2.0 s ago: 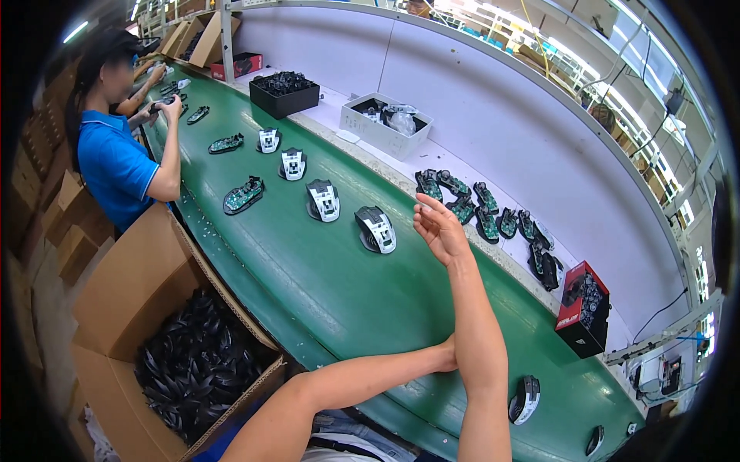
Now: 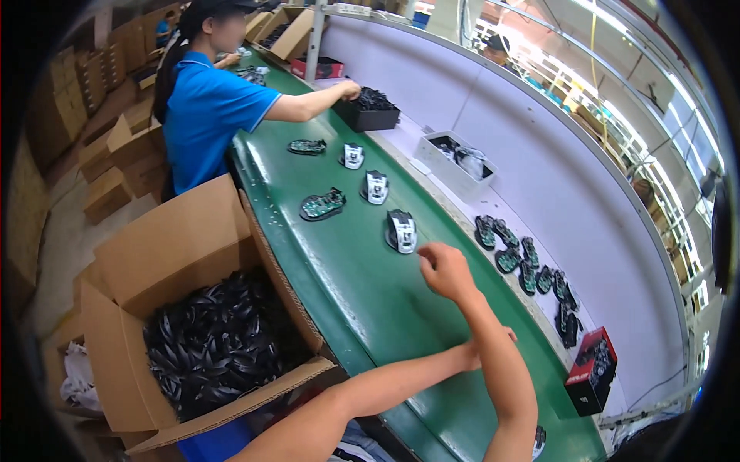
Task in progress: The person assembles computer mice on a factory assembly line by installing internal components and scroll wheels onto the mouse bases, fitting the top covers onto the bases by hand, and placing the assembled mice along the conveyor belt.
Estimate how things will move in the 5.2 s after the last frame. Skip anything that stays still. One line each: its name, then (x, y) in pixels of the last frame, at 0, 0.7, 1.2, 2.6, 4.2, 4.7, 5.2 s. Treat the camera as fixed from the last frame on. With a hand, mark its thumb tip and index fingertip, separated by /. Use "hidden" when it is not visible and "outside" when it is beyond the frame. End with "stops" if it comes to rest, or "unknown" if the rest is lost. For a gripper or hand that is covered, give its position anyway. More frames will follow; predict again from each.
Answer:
mouse base with green circuit board: (323, 206) (364, 272) (494, 376) (499, 413) (501, 426) stops
handful of black scroll wheels: hidden (509, 360) (489, 431) (497, 387) (495, 377) (499, 379) (517, 363)
left hand: (510, 333)/(514, 337) (514, 368)/(514, 364) (511, 434)/(499, 441) (512, 383)/(505, 392) (511, 383)/(501, 382) (512, 390)/(503, 384) (521, 375)/(515, 366)
right hand: (423, 261)/(421, 251) (366, 303)/(370, 278) (495, 388)/(498, 379) (480, 416)/(504, 403) (503, 419)/(507, 413) outside (388, 433)/(396, 423)

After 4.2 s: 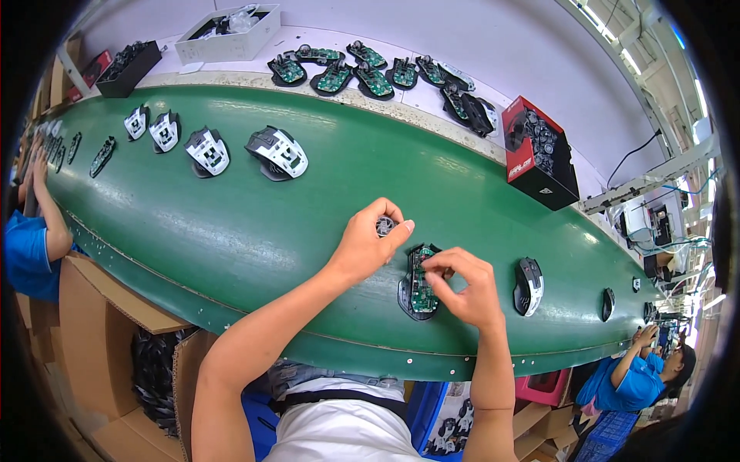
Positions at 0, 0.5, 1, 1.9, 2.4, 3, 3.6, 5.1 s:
black and silver mouse top cover: (276, 152) (276, 152) (276, 152) (276, 152) (276, 152) (276, 152) (335, 168) (450, 277)
handful of black scroll wheels: (385, 225) (395, 223) (408, 189) (397, 221) (398, 233) (401, 234) (399, 239) (413, 248)
left hand: (411, 222)/(399, 226) (421, 228)/(407, 225) (423, 202)/(410, 193) (414, 226)/(403, 221) (414, 235)/(403, 229) (417, 238)/(407, 232) (409, 241)/(405, 230) (415, 247)/(407, 242)
right hand: (434, 272)/(432, 263) (379, 371)/(377, 363) (347, 337)/(346, 322) (450, 260)/(460, 246) (450, 269)/(452, 238) (452, 253)/(452, 225) (323, 166)/(311, 137) (460, 270)/(466, 243)

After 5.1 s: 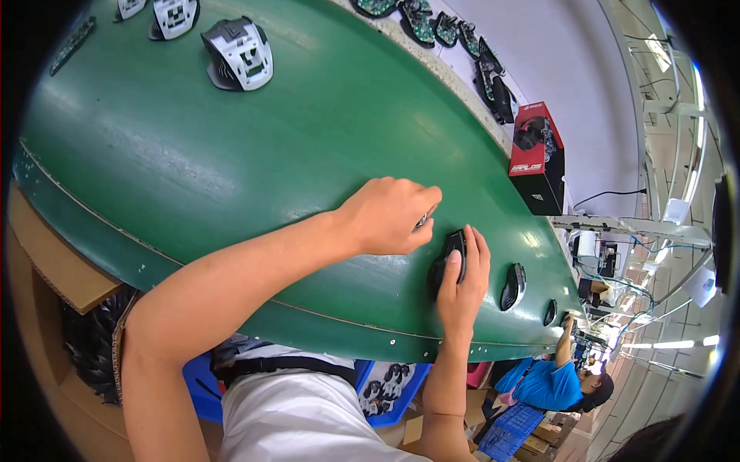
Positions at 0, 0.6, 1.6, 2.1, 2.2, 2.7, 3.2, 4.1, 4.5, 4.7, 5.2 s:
black and silver mouse top cover: (450, 261) (450, 258) (460, 262) (459, 265) (465, 265) (492, 288) stops
assembled black and silver mouse: (512, 286) (512, 286) (512, 286) (512, 286) (512, 286) (518, 291) (518, 285) (565, 322) stops
handful of black scroll wheels: (422, 221) hidden (428, 232) (419, 237) (423, 238) (407, 240) (407, 238) (403, 226) (406, 228) (405, 223) (411, 232)
left hand: (424, 221)/(417, 213) (429, 225)/(425, 216) (423, 230)/(417, 223) (421, 237)/(415, 228) (423, 239)/(417, 230) (418, 246)/(413, 236) (418, 242)/(414, 232) (422, 188)/(427, 206) (408, 228)/(426, 200) (408, 236)/(428, 206) (416, 244)/(424, 226)
right hand: (457, 255)/(469, 229) (459, 254)/(470, 230) (462, 252)/(470, 231) (462, 256)/(468, 232) (464, 258)/(471, 234) (524, 279)/(534, 269) (517, 280)/(528, 267) (403, 238)/(425, 212) (395, 239)/(417, 214) (394, 239)/(415, 217) (402, 246)/(423, 218)

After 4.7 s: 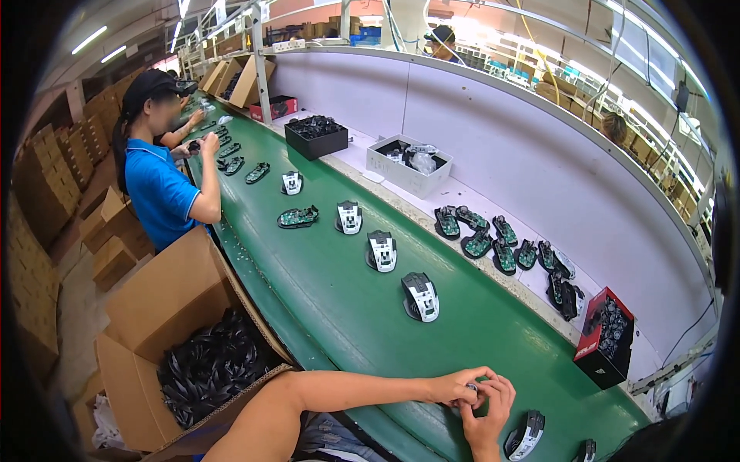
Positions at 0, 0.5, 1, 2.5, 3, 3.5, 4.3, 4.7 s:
left hand: (474, 400)/(496, 385) (479, 407)/(489, 398) (491, 391)/(492, 393) (483, 399)/(494, 397) (482, 404)/(492, 400) (481, 408)/(489, 402) (478, 403)/(481, 403) (477, 403)/(481, 398)

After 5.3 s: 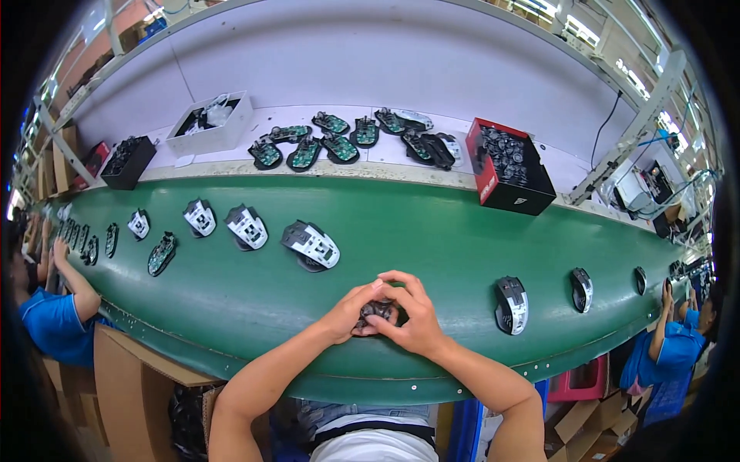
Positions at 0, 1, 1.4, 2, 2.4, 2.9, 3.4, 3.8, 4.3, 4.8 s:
mouse base with green circuit board: (162, 253) (162, 253) (162, 253) (162, 253) (162, 253) (162, 253) (177, 245) (220, 287) (352, 351) (401, 308)
handful of black scroll wheels: (376, 314) (367, 297) (389, 298) (387, 299) (371, 293) hidden hidden hidden hidden hidden
left hand: (377, 279)/(392, 307) (366, 265)/(382, 278) (377, 268)/(401, 279) (376, 262)/(403, 280) (367, 255)/(392, 268) (246, 226)/(244, 219) (172, 255)/(171, 250) (213, 281)/(208, 278) (340, 332)/(337, 325) (393, 283)/(386, 283)
right hand: (372, 320)/(379, 289) (368, 329)/(373, 284) (385, 308)/(384, 284) (382, 307)/(383, 283) (369, 321)/(371, 277) (376, 314)/(370, 291) (371, 316)/(364, 298) (374, 313)/(367, 298) (362, 337)/(355, 308) (411, 299)/(413, 278)

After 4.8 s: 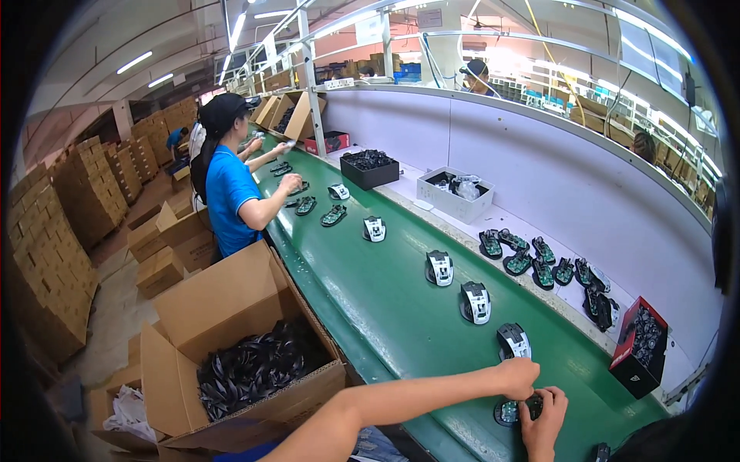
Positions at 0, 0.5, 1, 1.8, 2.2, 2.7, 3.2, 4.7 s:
mouse base with green circuit board: (516, 410) (525, 420) (531, 423) (531, 423) hidden hidden hidden hidden
black and silver mouse top cover: (513, 343) (513, 343) (513, 343) (541, 403) (536, 403) (531, 403) (530, 406) (542, 416)
handful of black scroll wheels: hidden hidden hidden (523, 357) (528, 358) (531, 362) (541, 366) (532, 372)
left hand: (522, 391)/(517, 389) (522, 404)/(517, 402) (521, 429)/(516, 425) (530, 358)/(528, 360) (533, 357)/(531, 359) (534, 362)/(532, 365) (539, 366)/(535, 370) (538, 376)/(535, 378)
right hand: (524, 409)/(537, 395) (526, 415)/(538, 400) (531, 371)/(544, 347) (542, 421)/(557, 397) (537, 422)/(557, 396) (539, 414)/(553, 397) (549, 410)/(553, 400) (544, 428)/(555, 411)

